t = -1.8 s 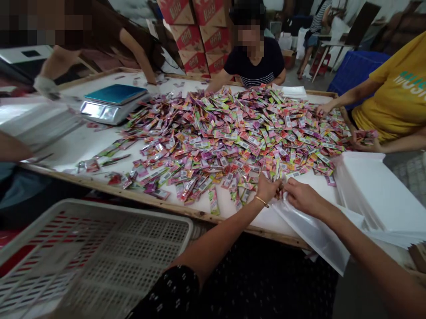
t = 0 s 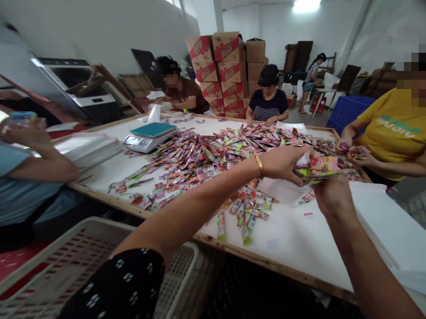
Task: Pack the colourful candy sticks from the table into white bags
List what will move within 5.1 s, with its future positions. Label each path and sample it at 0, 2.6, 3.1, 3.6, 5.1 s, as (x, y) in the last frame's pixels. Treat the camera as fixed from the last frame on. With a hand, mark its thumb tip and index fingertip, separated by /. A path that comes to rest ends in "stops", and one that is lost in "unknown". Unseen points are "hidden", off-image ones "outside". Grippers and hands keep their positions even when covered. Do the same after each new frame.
white bag: (285, 189) (281, 194) (292, 245) (279, 242) (300, 264)
left hand: (300, 185)/(311, 162) (287, 201)/(286, 206) (301, 228)/(295, 232) (291, 248)/(297, 260) (278, 280)/(292, 279)
right hand: (314, 170)/(306, 160) (296, 174)/(293, 178) (256, 212)/(251, 209) (296, 266)/(296, 281) (330, 294)/(310, 281)

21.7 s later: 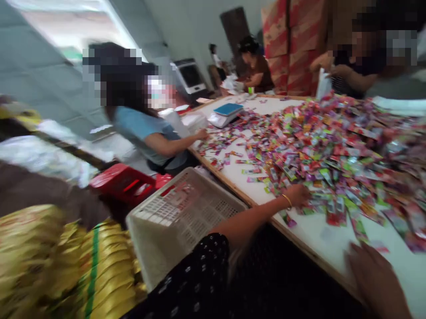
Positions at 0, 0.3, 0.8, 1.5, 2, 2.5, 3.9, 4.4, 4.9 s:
bunch of colourful candy sticks: hidden hidden hidden hidden (305, 186) (325, 212) (321, 194) (318, 207) (315, 205)
left hand: (308, 198)/(307, 197) (303, 189)/(299, 193) (306, 186)/(305, 182) (316, 213)/(309, 192) (313, 193)/(311, 193) (340, 206)/(330, 206) (318, 197)/(313, 190) (310, 212)/(309, 205) (319, 203)/(317, 202)
right hand: (351, 261)/(347, 255) (352, 257)/(350, 247) (356, 257)/(356, 246) (356, 256)/(354, 246) (348, 228)/(349, 224) (333, 216)/(333, 210) (408, 250)/(402, 248) (323, 190)/(324, 189) (324, 201)/(323, 204)

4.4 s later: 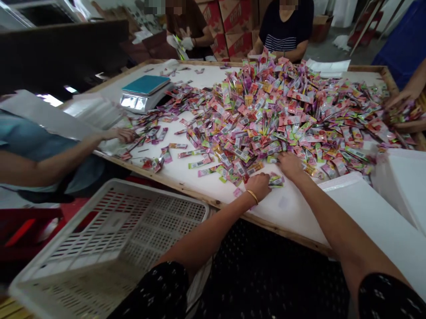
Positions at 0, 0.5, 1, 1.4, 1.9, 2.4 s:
bunch of colourful candy sticks: (275, 181) (270, 181) (269, 187) (264, 188) stops
white bag: (373, 226) (373, 226) (373, 226) (373, 226) (373, 226) (371, 245)
left hand: (268, 188)/(267, 181) (273, 179)/(272, 178) (278, 181)/(275, 181) (267, 179)/(270, 182) (272, 176)/(272, 180) (270, 180)/(272, 181)
right hand: (277, 163)/(277, 162) (277, 176)/(277, 178) (281, 180)/(276, 177) (302, 167)/(298, 165) (279, 177)/(282, 169) (329, 191)/(320, 183)

